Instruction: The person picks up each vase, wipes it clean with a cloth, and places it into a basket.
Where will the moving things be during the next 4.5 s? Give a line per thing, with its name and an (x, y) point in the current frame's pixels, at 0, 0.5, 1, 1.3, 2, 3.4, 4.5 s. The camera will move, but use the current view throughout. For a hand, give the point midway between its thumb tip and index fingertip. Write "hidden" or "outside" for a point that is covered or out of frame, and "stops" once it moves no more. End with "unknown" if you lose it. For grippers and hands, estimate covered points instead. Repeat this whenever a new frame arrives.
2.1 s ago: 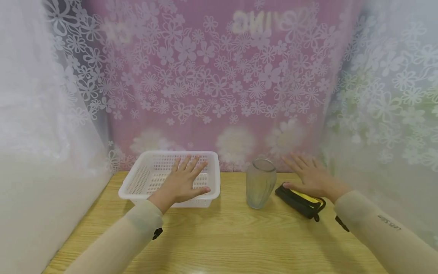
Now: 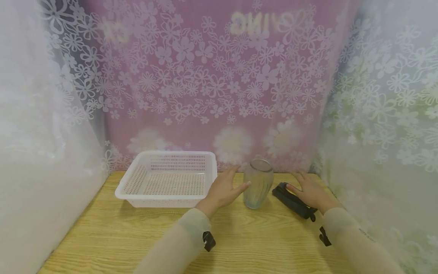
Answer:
clear ribbed glass vase: (258, 184) (258, 184) (258, 184) (258, 184) (257, 184) (250, 190) (244, 192)
dark gray and yellow folded cloth: (294, 201) (294, 201) (294, 201) (294, 201) (294, 200) (291, 199) (278, 186)
left hand: (249, 172) (255, 167) (260, 163) (263, 163) (263, 166) (255, 171) (248, 174)
right hand: (292, 179) (291, 179) (288, 183) (288, 185) (287, 190) (287, 189) (275, 171)

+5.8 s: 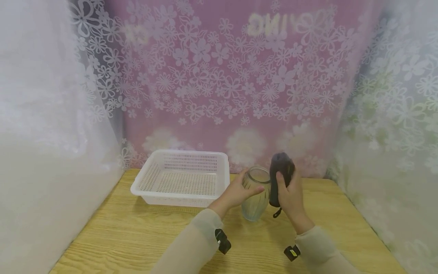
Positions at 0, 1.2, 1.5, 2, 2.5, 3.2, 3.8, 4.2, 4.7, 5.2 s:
dark gray and yellow folded cloth: (280, 179) (275, 181) (276, 182) (276, 185) (275, 190) (273, 198) (271, 201) (269, 203) (269, 203) (275, 198)
right hand: (288, 165) (282, 168) (283, 168) (287, 172) (287, 177) (287, 185) (284, 188) (281, 189) (282, 189) (287, 182)

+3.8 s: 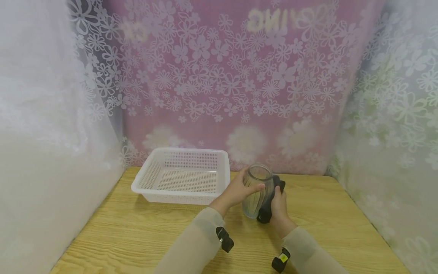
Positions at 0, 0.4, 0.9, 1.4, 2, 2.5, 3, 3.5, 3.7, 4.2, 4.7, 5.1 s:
dark gray and yellow folded cloth: (271, 199) (270, 200) (270, 201) (276, 195) (284, 184) (279, 180) (274, 180) (275, 180) (275, 180) (276, 182) (277, 186) (275, 190)
right hand: (284, 186) (281, 187) (282, 186) (287, 180) (295, 171) (290, 167) (283, 168) (284, 167) (286, 167) (288, 169) (288, 172) (287, 176)

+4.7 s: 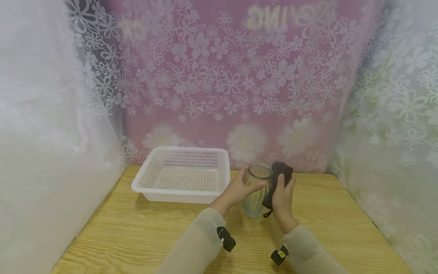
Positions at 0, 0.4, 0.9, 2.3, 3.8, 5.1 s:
dark gray and yellow folded cloth: (277, 185) (276, 188) (274, 195) (276, 196) (279, 181) (276, 183)
right hand: (288, 171) (287, 175) (287, 181) (290, 182) (291, 169) (287, 170)

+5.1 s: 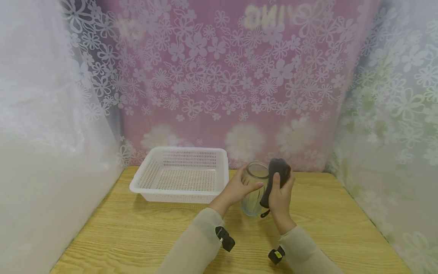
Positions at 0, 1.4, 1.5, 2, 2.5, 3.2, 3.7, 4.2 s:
dark gray and yellow folded cloth: (274, 182) (273, 192) (273, 194) (271, 196) (270, 196) (270, 198) (275, 194) (280, 185)
right hand: (285, 169) (287, 179) (286, 180) (285, 182) (284, 182) (283, 184) (290, 180) (292, 173)

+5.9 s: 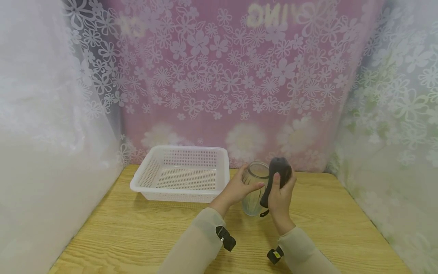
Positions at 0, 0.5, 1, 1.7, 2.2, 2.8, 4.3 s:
dark gray and yellow folded cloth: (275, 181) (276, 184) (276, 188) (274, 193) (272, 196) (271, 198) (284, 189)
right hand: (287, 168) (286, 171) (288, 174) (289, 179) (287, 183) (285, 185) (299, 177)

